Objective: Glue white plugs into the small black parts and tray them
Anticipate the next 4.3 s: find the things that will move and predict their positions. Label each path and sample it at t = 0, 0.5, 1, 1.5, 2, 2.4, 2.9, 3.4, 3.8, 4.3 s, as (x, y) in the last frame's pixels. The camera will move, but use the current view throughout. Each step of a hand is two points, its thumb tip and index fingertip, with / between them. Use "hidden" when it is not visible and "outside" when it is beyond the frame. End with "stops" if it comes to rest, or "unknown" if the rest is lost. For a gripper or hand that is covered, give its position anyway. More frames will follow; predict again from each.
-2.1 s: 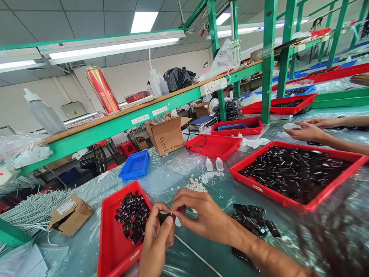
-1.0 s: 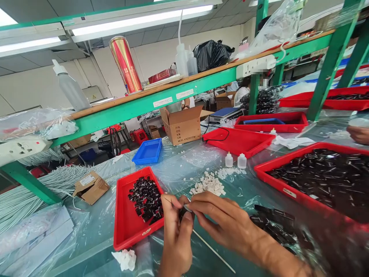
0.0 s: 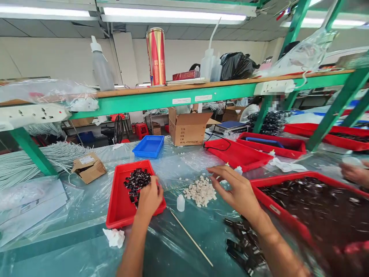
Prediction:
translucent glue squeeze bottle: (180, 203) (180, 203) (180, 203) (180, 203) (180, 203) (182, 204) outside outside outside outside
small black plastic part: hidden hidden (233, 221) (226, 224) (191, 254) (188, 264) outside outside outside outside
left hand: (164, 188)/(165, 184) (150, 185)/(152, 182) (149, 180)/(145, 178) (194, 218)/(195, 213) (184, 259)/(194, 254) (185, 268)/(194, 269) outside outside outside outside
right hand: (216, 178)/(207, 173) (220, 173)/(213, 170) (230, 214)/(231, 215) (223, 225)/(223, 228) (196, 248)/(193, 243) (181, 209)/(185, 205) outside/(209, 272) outside outside outside

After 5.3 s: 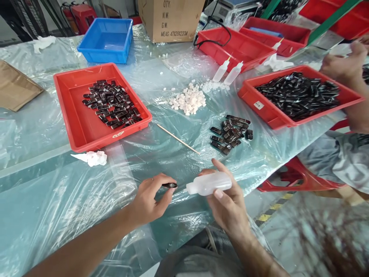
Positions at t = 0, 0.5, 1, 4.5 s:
translucent glue squeeze bottle: (210, 183) (214, 185) (205, 195) (175, 173)
small black plastic part: (170, 185) (175, 185) (174, 187) (151, 170)
left hand: (173, 188)/(178, 185) (177, 190)/(180, 183) (177, 189)/(176, 188) (152, 170)/(153, 170)
right hand: (212, 189)/(214, 162) (213, 191)/(218, 163) (202, 200)/(215, 179) (161, 153)/(160, 156)

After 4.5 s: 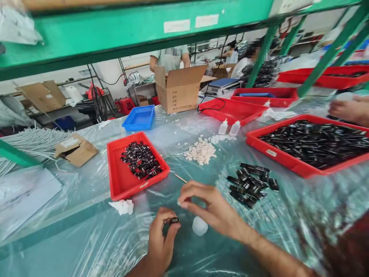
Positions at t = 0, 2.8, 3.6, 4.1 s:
small white plug: (179, 202) (171, 213) (174, 216) hidden
right hand: (180, 203)/(180, 205) (176, 212)/(170, 216) (178, 219)/(170, 219) (179, 220)/(169, 218)

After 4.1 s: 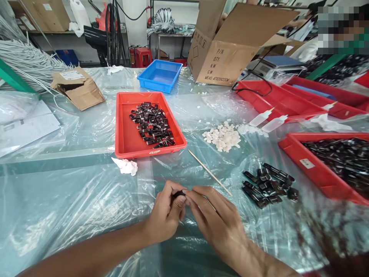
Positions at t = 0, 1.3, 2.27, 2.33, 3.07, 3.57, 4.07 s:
translucent glue squeeze bottle: (205, 204) (205, 204) (205, 204) (205, 204) (205, 204) (208, 211) (232, 246)
small black plastic part: hidden hidden hidden hidden (189, 221) (184, 215) (194, 222)
left hand: (184, 196)/(185, 197) (147, 146)/(148, 134) (164, 181)/(163, 193) (165, 181)/(164, 193) (178, 222)/(189, 214) (181, 214)/(192, 219) (194, 226)/(205, 222)
right hand: (193, 199)/(184, 195) (246, 156)/(238, 149) (273, 176)/(263, 170) (272, 176)/(262, 170) (215, 238)/(224, 238) (211, 221)/(219, 217) (237, 255)/(242, 241)

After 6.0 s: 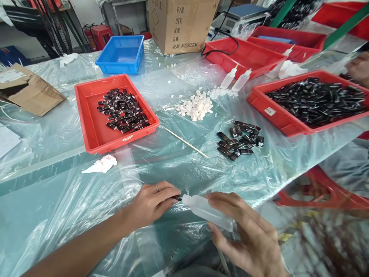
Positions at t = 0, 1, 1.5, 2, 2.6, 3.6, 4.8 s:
translucent glue squeeze bottle: (209, 211) (208, 202) (210, 207) (206, 211) (207, 215) (211, 220) (188, 184)
left hand: (174, 199)/(181, 196) (177, 204)/(174, 195) (178, 203)/(172, 196) (177, 206)/(173, 198) (179, 207)/(173, 201) (175, 204)/(172, 208) unknown
right hand: (210, 218)/(207, 202) (209, 208)/(207, 197) (211, 213)/(210, 201) (208, 222)/(207, 207) (209, 226)/(207, 206) (214, 233)/(208, 206) (203, 147)/(196, 137)

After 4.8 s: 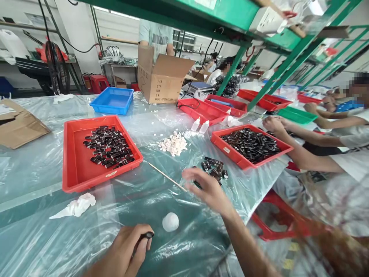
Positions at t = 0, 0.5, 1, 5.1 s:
translucent glue squeeze bottle: (171, 222) (171, 222) (171, 222) (168, 160)
small white plug: hidden (170, 154) (149, 193) (139, 215)
right hand: (182, 183)/(176, 173) (172, 156)/(170, 155) (153, 192)/(150, 192) (162, 170)/(166, 168)

